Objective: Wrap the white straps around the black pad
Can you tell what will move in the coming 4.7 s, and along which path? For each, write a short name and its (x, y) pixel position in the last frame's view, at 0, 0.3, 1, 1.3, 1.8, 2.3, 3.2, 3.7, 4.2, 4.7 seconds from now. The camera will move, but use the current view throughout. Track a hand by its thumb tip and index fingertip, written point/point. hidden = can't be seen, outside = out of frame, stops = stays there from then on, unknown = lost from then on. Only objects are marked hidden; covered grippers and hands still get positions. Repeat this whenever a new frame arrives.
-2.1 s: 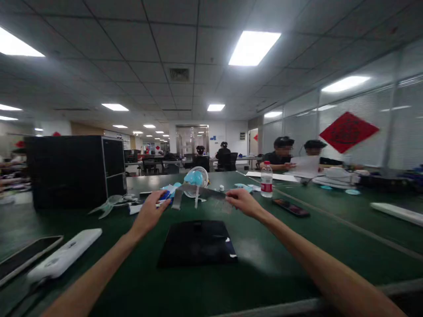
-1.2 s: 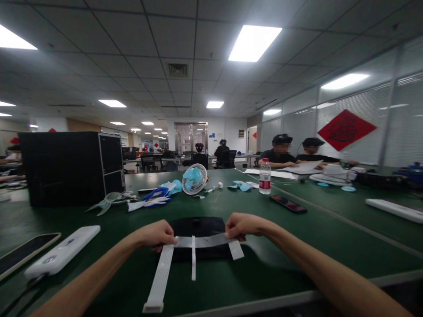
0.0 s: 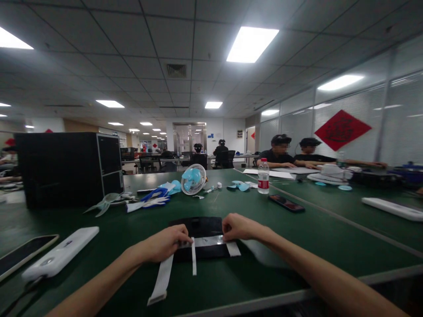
black pad: (196, 238) (196, 238) (196, 238) (196, 238) (196, 238) (196, 238) (197, 238) (194, 239) (234, 213) (261, 212)
strip with white straps: (198, 241) (195, 242) (196, 242) (194, 242) (195, 242) (198, 242) (198, 242) (197, 241) (225, 208) (250, 208)
left hand: (176, 245)/(194, 246) (177, 246)/(194, 247) (178, 246)/(193, 249) (178, 245)/(193, 247) (178, 247)/(193, 252) (175, 255)/(182, 255) (176, 242)/(178, 249) (160, 218)/(159, 219) (151, 221)/(151, 222) (151, 224)/(151, 224)
right hand: (225, 239)/(226, 237) (207, 250)/(196, 250) (205, 277)/(193, 270) (199, 266)/(189, 252) (206, 263)/(195, 246) (226, 255)/(216, 245) (217, 233)/(212, 226) (196, 226)/(194, 221) (237, 199)/(238, 200) (264, 202)/(265, 202)

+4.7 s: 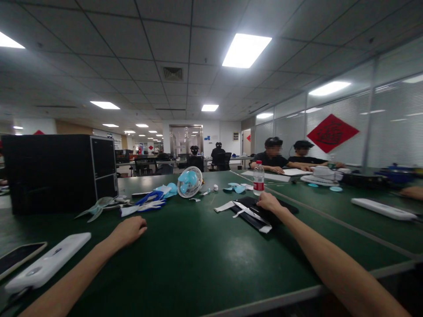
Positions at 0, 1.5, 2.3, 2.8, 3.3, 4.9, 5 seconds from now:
black pad: (256, 214) (258, 214) (258, 214) (256, 214) hidden (189, 240) (190, 240)
strip with white straps: (246, 210) (245, 202) (222, 195) (224, 202) (224, 202) hidden (219, 186)
left hand: (146, 229)/(146, 228) (147, 230)/(148, 230) (148, 231)/(148, 231) (150, 231)/(150, 231) (153, 230)/(153, 230) (174, 232)/(173, 220) (173, 223)/(171, 212)
right hand: (259, 204)/(260, 204) (261, 207)/(264, 211) (225, 200)/(227, 200) (259, 207)/(259, 204) unknown

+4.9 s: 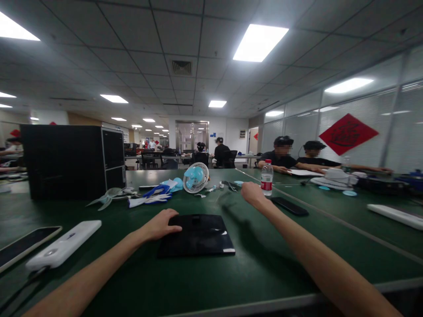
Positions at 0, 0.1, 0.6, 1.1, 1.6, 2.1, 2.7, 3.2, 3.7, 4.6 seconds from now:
strip with white straps: hidden (227, 183) (195, 197) (199, 232) (198, 237) stops
left hand: (181, 226)/(179, 214) (180, 217)/(178, 206) (173, 196)/(175, 198) (178, 229)/(173, 234) (177, 237)/(171, 242) (174, 239)/(174, 239) (175, 239)/(188, 243) (176, 239)/(189, 244) (180, 240)/(194, 244) (176, 242)/(182, 247)

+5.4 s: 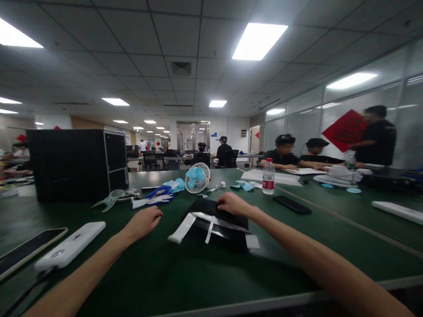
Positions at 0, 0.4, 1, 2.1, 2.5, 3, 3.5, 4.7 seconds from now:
black pad: (218, 224) (270, 212) (276, 218) (280, 215) (280, 215) (280, 215) (280, 215) (263, 204)
strip with white straps: (215, 220) (259, 207) (264, 213) (267, 214) (267, 211) (247, 176) (235, 191) (238, 195)
left hand: (161, 217)/(164, 218) (163, 222)/(164, 222) (163, 222)/(164, 222) (167, 225)/(168, 225) (168, 226)/(169, 226) (169, 226)/(171, 226) (170, 227)/(172, 226) (161, 227)/(160, 222)
right hand: (220, 208)/(218, 207) (269, 203)/(270, 203) (279, 208)/(278, 206) (279, 224)/(290, 229) (280, 218)/(285, 222) (257, 179)/(257, 181) (239, 195)/(242, 194) (266, 206)/(269, 207)

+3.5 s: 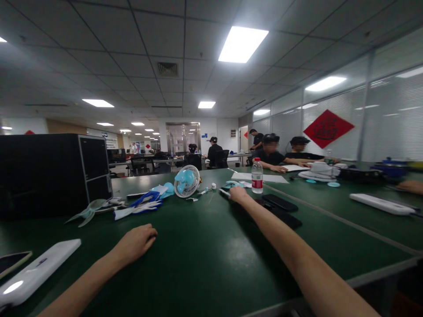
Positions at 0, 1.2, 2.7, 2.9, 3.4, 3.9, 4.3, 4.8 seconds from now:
black pad: (272, 213) (255, 210) (207, 225) (193, 226) (185, 232) (183, 235) (185, 237) (190, 239)
left hand: (156, 238)/(158, 237) (146, 239)/(146, 233) (150, 234)/(150, 230) (157, 235)/(157, 229) (173, 245)/(172, 225) stops
right hand: (229, 197)/(232, 195) (255, 207)/(258, 207) (216, 222)/(215, 223) (200, 226)/(197, 226) (191, 227)/(187, 229) (190, 228)/(185, 229) (191, 228)/(185, 228) (207, 205)/(205, 201)

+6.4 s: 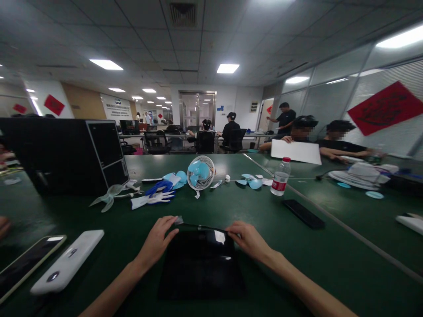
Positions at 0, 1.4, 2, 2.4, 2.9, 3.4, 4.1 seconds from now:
strip with white straps: (201, 226) (205, 268) (205, 270) (201, 271) (205, 271) stops
left hand: (177, 228)/(179, 218) (179, 274)/(174, 281) (179, 276)/(196, 279) (187, 274)/(195, 283) (188, 275)/(195, 282) (188, 285)/(197, 283) (181, 285)/(188, 286)
right hand: (232, 233)/(224, 234) (233, 265)/(233, 266) (234, 265)/(235, 266) (208, 308)/(195, 279) outside/(197, 312) outside/(196, 277) (233, 306)/(222, 276)

